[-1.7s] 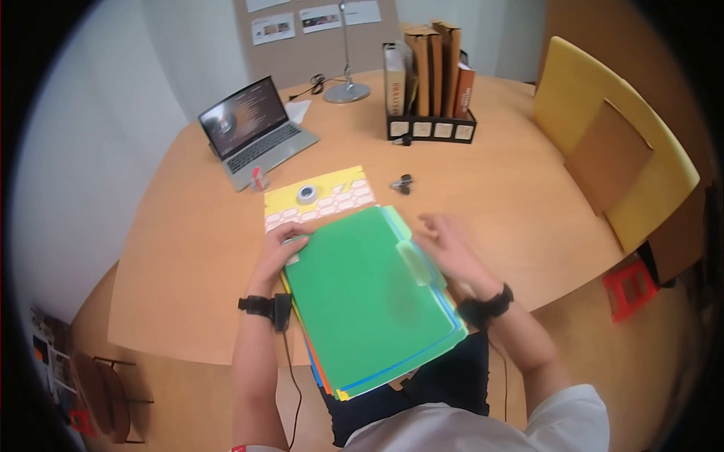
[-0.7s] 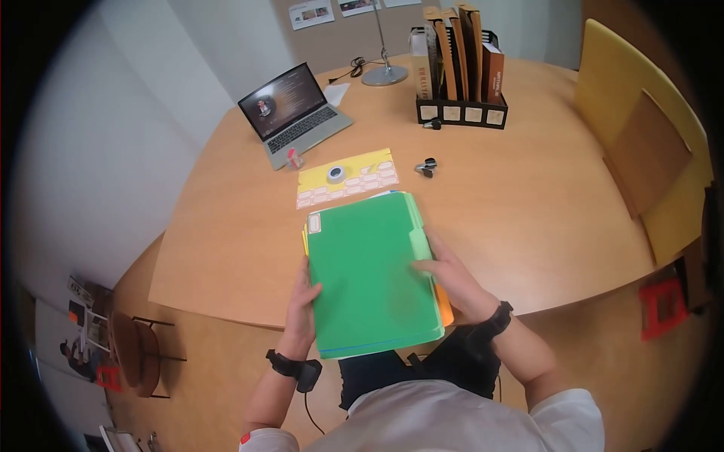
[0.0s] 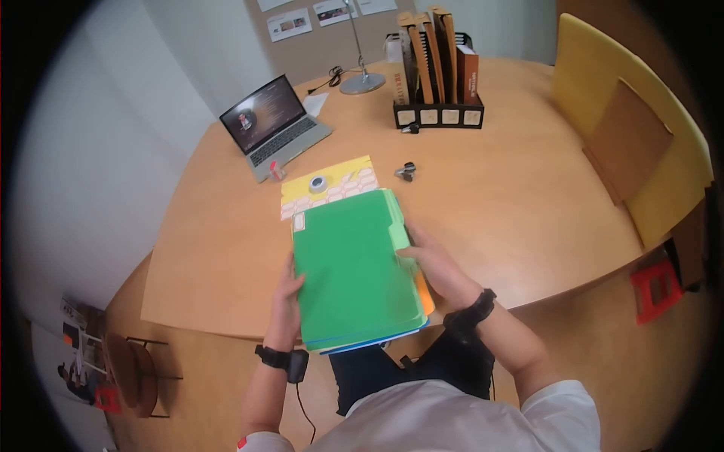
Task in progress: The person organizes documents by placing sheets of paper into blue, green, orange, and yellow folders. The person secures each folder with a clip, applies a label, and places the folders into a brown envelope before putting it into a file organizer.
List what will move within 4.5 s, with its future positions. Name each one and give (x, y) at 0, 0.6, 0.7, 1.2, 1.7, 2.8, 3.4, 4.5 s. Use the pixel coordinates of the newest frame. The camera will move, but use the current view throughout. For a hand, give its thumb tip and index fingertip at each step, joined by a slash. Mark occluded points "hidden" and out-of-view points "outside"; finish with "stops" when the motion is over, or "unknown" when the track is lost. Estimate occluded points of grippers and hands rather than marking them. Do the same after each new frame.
brown envelope with white labels: (446, 52) (446, 52) (446, 52) (439, 29) outside (240, 282) (244, 306) (230, 301)
green folder: (355, 269) (358, 268) (358, 268) (358, 268) (358, 268) (358, 268) (358, 268) (381, 247)
left hand: (305, 276)/(298, 250) (243, 261)/(251, 248) (242, 264)/(250, 251) (243, 263)/(253, 252) (247, 264)/(254, 253) (184, 306)/(179, 296) (219, 305)/(207, 288) (253, 299)/(249, 300)
right hand: (399, 254)/(401, 222) (455, 145)/(449, 130) (461, 95)/(458, 86) (446, 44)/(449, 43) (512, 20)/(510, 28) (306, 270)/(304, 270) (381, 200)/(383, 193) (418, 194)/(425, 183)

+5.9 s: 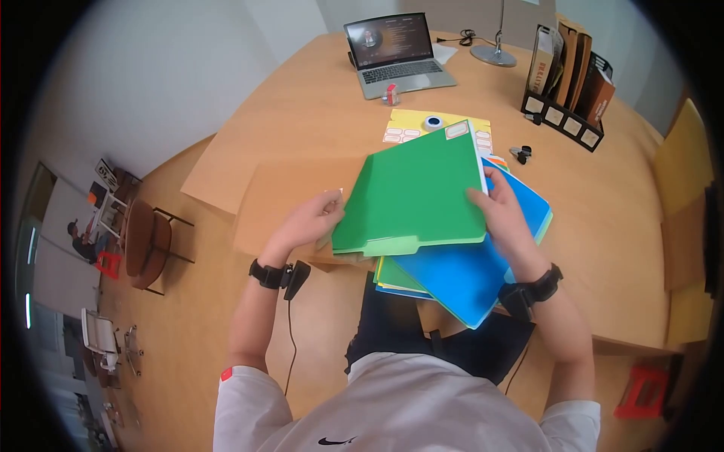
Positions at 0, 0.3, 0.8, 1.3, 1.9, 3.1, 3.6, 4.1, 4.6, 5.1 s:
brown envelope with white labels: (288, 203) (292, 198) (293, 198) (296, 198) (296, 196) (318, 199) (316, 205) (316, 205) (316, 193) (315, 195)
green folder: (416, 194) (406, 203) (398, 199) (387, 202) (368, 210) hidden hidden hidden hidden hidden
blue folder: (469, 266) (469, 266) (469, 266) (469, 266) (469, 266) (466, 234) (473, 227) (470, 228) (496, 227) (491, 206)
left hand: (341, 212)/(333, 214) (347, 211)/(337, 213) (347, 215)/(339, 215) (351, 211)/(344, 211) (345, 209)/(337, 210) (358, 225)/(356, 209) (341, 246)/(339, 233) (341, 247)/(338, 246) (342, 238)/(344, 231) (342, 258)/(348, 252)
right hand: (469, 188)/(468, 173) (438, 204)/(435, 186) (431, 205)/(431, 183) (405, 212)/(407, 188) (375, 222)/(374, 212) (536, 194)/(542, 184) (551, 196)/(549, 198) (547, 196)/(542, 199) (561, 190)/(556, 192) (565, 187)/(560, 186)

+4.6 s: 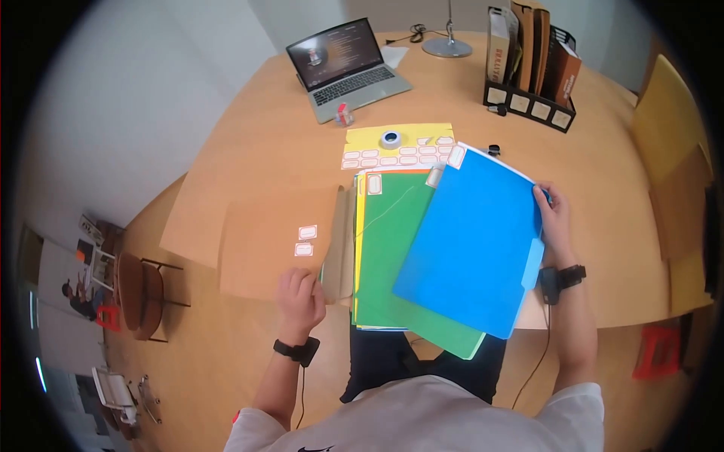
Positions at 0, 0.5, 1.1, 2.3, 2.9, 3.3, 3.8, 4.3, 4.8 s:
brown envelope with white labels: (281, 242) (280, 244) (273, 249) (269, 247) (265, 250) (268, 247) (270, 245) (271, 244) (278, 252)
blue folder: (473, 237) (463, 218) (446, 242) (423, 233) (385, 226) (368, 239) (336, 242) (327, 252) (324, 255)
green folder: (443, 328) (443, 328) (443, 328) (443, 328) (443, 328) (443, 328) (443, 328) (443, 328) (443, 268)
left hand: (315, 283)/(314, 277) (318, 303)/(323, 297) (310, 304)/(312, 298) (311, 266)/(304, 272) (314, 263)/(310, 268) (318, 260)/(315, 267) (323, 263)/(320, 266) (313, 266)/(309, 269) (320, 279)/(313, 275)
right hand: (536, 189)/(532, 190) (541, 185)/(535, 184) (534, 219)/(527, 213) (521, 240)/(511, 219) (455, 233)/(453, 211) (413, 258)/(410, 235) (341, 272)/(338, 257) (328, 281)/(323, 278) (500, 206)/(508, 182)

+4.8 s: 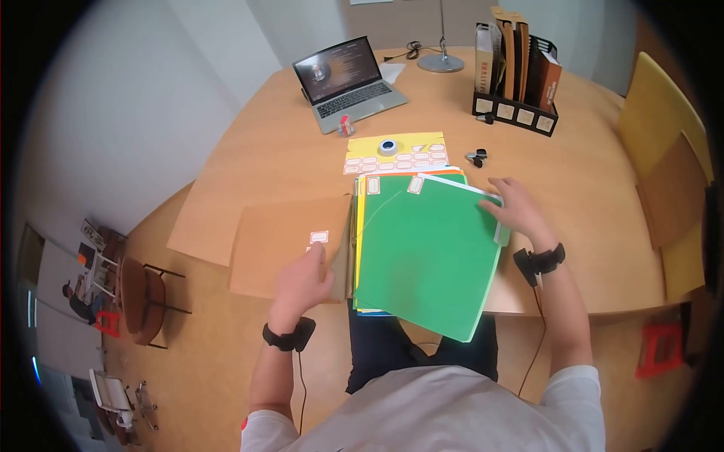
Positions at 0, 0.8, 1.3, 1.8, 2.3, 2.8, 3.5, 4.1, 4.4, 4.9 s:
brown envelope with white labels: (287, 242) (277, 248) stops
green folder: (436, 254) (434, 208) (397, 243) (372, 248) (342, 253) (332, 249) (330, 245) (336, 243) stops
left hand: (325, 267)/(319, 263) (309, 260)/(303, 262) (316, 259)/(310, 262) (321, 255)/(314, 261) (322, 254)/(316, 258) (315, 253)/(309, 259) (321, 256)/(315, 259) (326, 303)/(323, 297) (323, 299)/(328, 291) (319, 301)/(325, 297)
right hand: (485, 199)/(493, 180) (523, 224)/(513, 213) (466, 251)/(457, 236) (417, 272)/(410, 252) (352, 271)/(347, 261) (350, 266)/(347, 255) (347, 272)/(349, 250) (342, 261)/(348, 241) stops

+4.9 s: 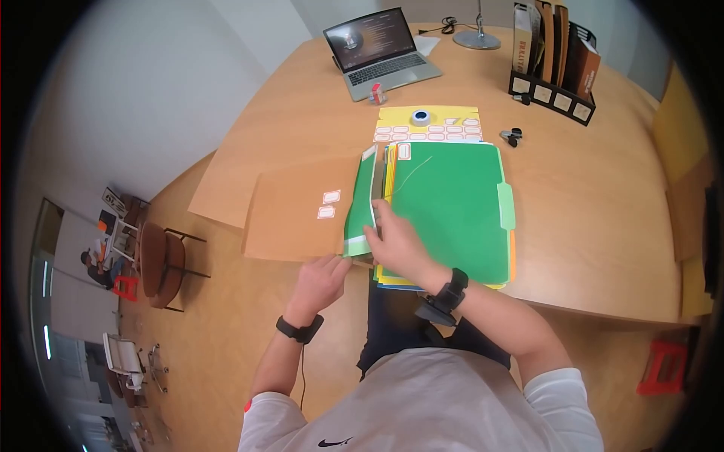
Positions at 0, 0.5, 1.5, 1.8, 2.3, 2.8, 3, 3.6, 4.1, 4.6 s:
green folder: (360, 206) (358, 207) hidden hidden (336, 221) (340, 217) (342, 205) (340, 218) stops
green folder: (449, 209) (449, 209) (449, 209) (449, 209) (449, 209) (449, 209) (449, 209) (456, 207) (482, 173) (440, 214)
left hand: (338, 270)/(345, 265) (340, 265)/(339, 265) (337, 229)/(329, 226) (344, 237)/(329, 224) (323, 221)/(321, 221) (322, 219)/(319, 222) (328, 221)/(326, 221) (326, 217)/(324, 218) (322, 215)/(321, 216) (323, 211)/(322, 214)
right hand: (367, 230)/(372, 210) (366, 233)/(371, 210) (359, 245)/(350, 243) (353, 246)/(345, 235) (356, 238)/(346, 222) (340, 235)/(338, 220) (339, 233)/(337, 220) (476, 172)/(484, 141) (551, 145)/(546, 145) (509, 210)/(502, 199)

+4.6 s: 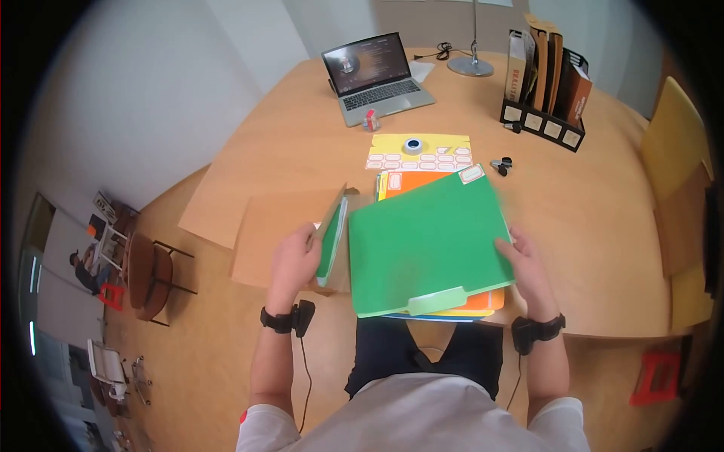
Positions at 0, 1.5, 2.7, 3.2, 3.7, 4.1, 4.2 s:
green folder: (430, 243) (395, 230) (374, 230) (362, 238) (352, 241) (337, 248) (336, 249)
left hand: (316, 238)/(314, 240) (320, 240)/(318, 241) (325, 246)/(320, 249) (324, 249)/(321, 248) (331, 245)/(324, 248) (328, 239)/(323, 244) (327, 240)/(321, 244)
right hand: (498, 240)/(491, 228) (460, 234)/(456, 224) (411, 240)/(398, 242) (382, 255)/(381, 248) (365, 256)/(370, 239) (344, 264)/(339, 259) (345, 269)/(340, 268)

